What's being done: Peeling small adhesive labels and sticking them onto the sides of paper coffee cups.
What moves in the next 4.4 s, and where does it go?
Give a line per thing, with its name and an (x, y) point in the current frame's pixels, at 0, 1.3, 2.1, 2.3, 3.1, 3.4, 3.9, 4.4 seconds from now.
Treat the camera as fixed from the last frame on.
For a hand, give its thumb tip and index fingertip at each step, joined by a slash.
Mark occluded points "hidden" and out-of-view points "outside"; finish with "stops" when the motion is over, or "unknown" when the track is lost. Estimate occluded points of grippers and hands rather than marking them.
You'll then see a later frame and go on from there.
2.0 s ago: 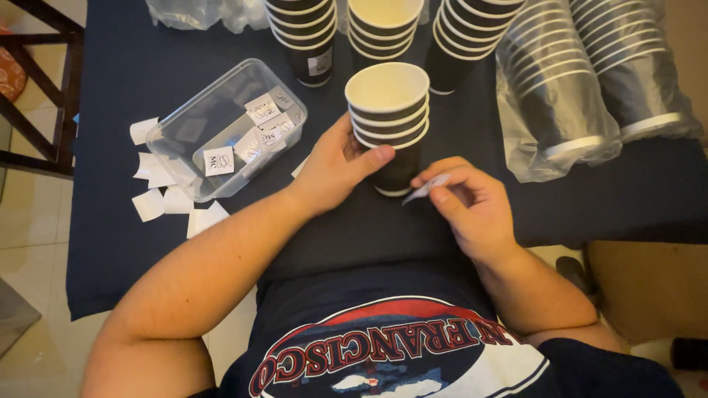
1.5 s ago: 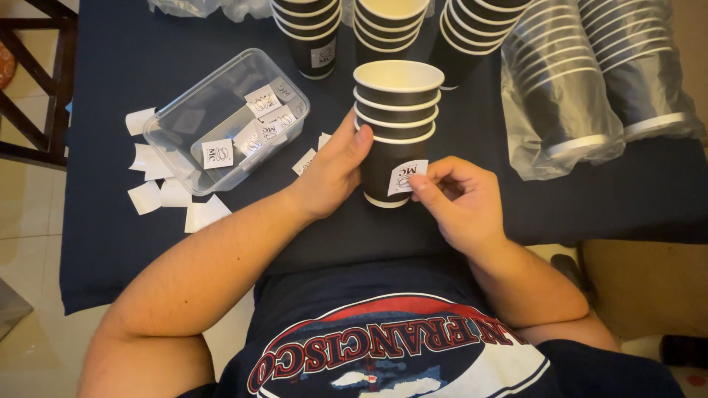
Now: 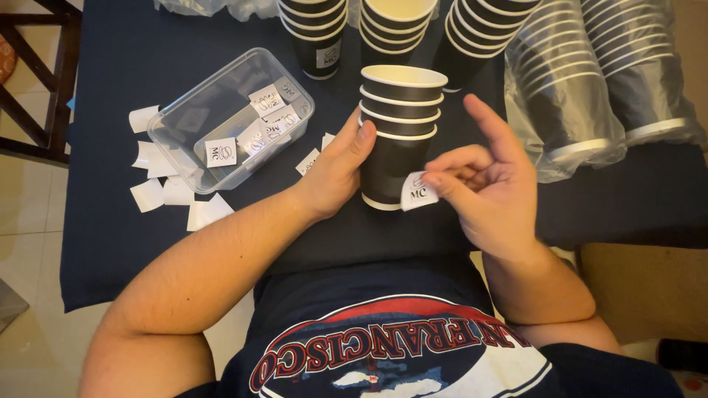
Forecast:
black paper cup: (393, 166) (391, 165) (392, 166) (391, 165) (394, 166) (392, 170) (409, 190) (418, 189)
black paper cup: (399, 113) (396, 121) (398, 125) (397, 122) (403, 124) (398, 114) (425, 157) (437, 161)
black paper cup: (402, 95) (397, 104) (400, 108) (399, 105) (405, 107) (400, 96) (431, 141) (444, 147)
black paper cup: (404, 78) (399, 80) (402, 82) (401, 79) (407, 85) (402, 77) (438, 115) (453, 118)
white MC logo sticker: (418, 190) (407, 179) (408, 181) (407, 177) (404, 176) (399, 176) (431, 193) (440, 197)
left hand: (369, 122)/(398, 93) (372, 132)/(382, 84) (373, 136)/(384, 86) (370, 135)/(383, 86) (369, 133)/(383, 82) (365, 133)/(390, 89) (382, 159)/(390, 102) (351, 150)/(357, 116)
right hand: (429, 178)/(472, 102) (412, 171)/(478, 97) (404, 174)/(466, 116) (393, 187)/(450, 135) (391, 180)/(392, 175) (412, 183)/(413, 175) (404, 194)/(440, 132) (413, 197)/(449, 140)

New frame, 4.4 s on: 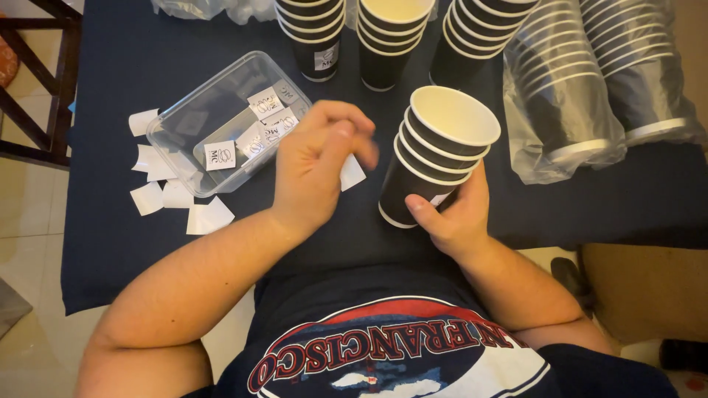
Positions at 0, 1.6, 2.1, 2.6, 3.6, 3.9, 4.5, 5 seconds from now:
black paper cup: (418, 190) (484, 87) hidden hidden (439, 94) stops
black paper cup: (437, 163) (365, 140) (364, 164) (362, 163) (417, 203) (408, 203) (438, 176) (494, 152)
black paper cup: (445, 148) (329, 126) (352, 152) (354, 148) (401, 184) (395, 183) (373, 152) (387, 202)
black paper cup: (454, 119) (288, 113) (341, 135) (353, 133) (393, 167) (388, 167) (322, 145) (336, 208)
white MC logo sticker: (440, 199) (523, 124) hidden hidden (436, 126) stops
left hand: (350, 152)/(356, 119) (353, 169)/(255, 60) (385, 187)/(312, 88) (392, 185)/(332, 86) (410, 222)/(380, 113) (410, 207)/(390, 118) (369, 177)/(313, 87) (381, 265)/(334, 155)
right hand: (414, 199)/(449, 141) (447, 124)/(508, 24) unknown

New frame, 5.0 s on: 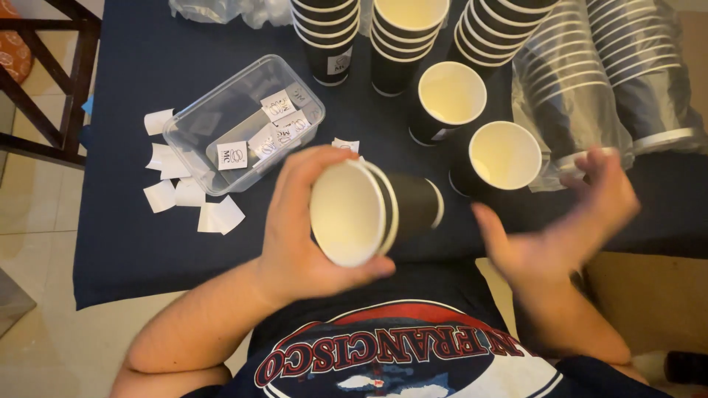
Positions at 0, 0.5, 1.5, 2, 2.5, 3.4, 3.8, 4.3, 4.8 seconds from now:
black paper cup: (400, 208) (416, 271) (449, 243) (442, 230) (413, 175) (410, 153) stops
black paper cup: (348, 213) (377, 279) (364, 266) (352, 159) (367, 98) (358, 97) stops
white MC logo sticker: (326, 175) (326, 175) (326, 175) (326, 175) (326, 175) (323, 191) (400, 234) (405, 226) (392, 216)
left hand: (391, 269)/(347, 162) (408, 331)/(394, 225) (345, 307)/(344, 257) (357, 196)/(360, 117) (373, 126)/(380, 41) (311, 200)/(316, 194) (381, 237)/(384, 230) (384, 223)/(385, 220) (383, 228)/(388, 228)
right hand: (467, 210)/(576, 159) (395, 316)/(389, 229) (442, 277)/(448, 209) (414, 250)/(449, 193) (399, 211)/(445, 163) (390, 218)/(396, 199) (387, 236)/(384, 233) (392, 232)/(387, 221) (391, 229)/(386, 222)

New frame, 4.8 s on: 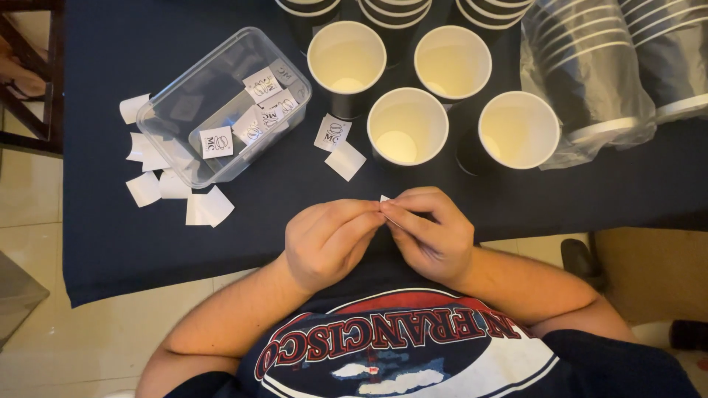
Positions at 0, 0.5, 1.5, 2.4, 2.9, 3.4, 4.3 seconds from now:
white MC logo sticker: (386, 203) (388, 204) (388, 208) (390, 209) (387, 233) (385, 247) (446, 209)
left hand: (379, 215)/(384, 214) (374, 216)/(383, 217) (378, 217)/(382, 217) (380, 214)/(380, 217) (387, 222)/(372, 216) (391, 233)/(377, 226) (354, 183)/(343, 140)
right hand: (388, 214)/(382, 207) (388, 215)/(382, 210) (389, 216)/(383, 210) (393, 216)/(382, 210) (415, 246)/(380, 217) (384, 231)/(379, 216) (447, 208)/(457, 200)

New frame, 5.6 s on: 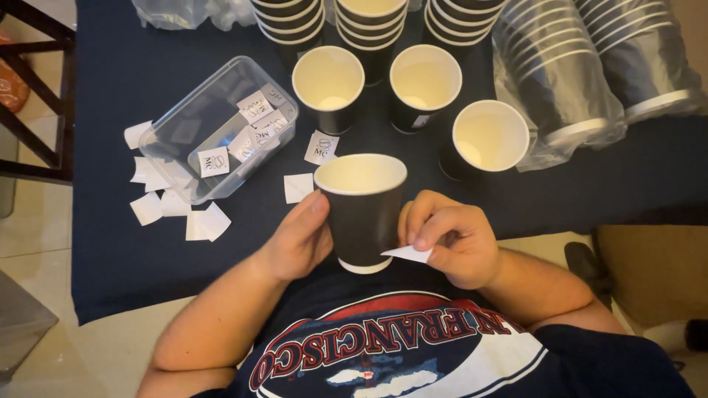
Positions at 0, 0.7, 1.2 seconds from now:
white MC logo sticker: (408, 254) (378, 230) (375, 228)
left hand: (327, 202)/(368, 182) (316, 191)/(365, 171) (315, 193)/(360, 169)
right hand: (424, 256)/(419, 251) (390, 227)/(412, 204) (386, 227)/(415, 207)

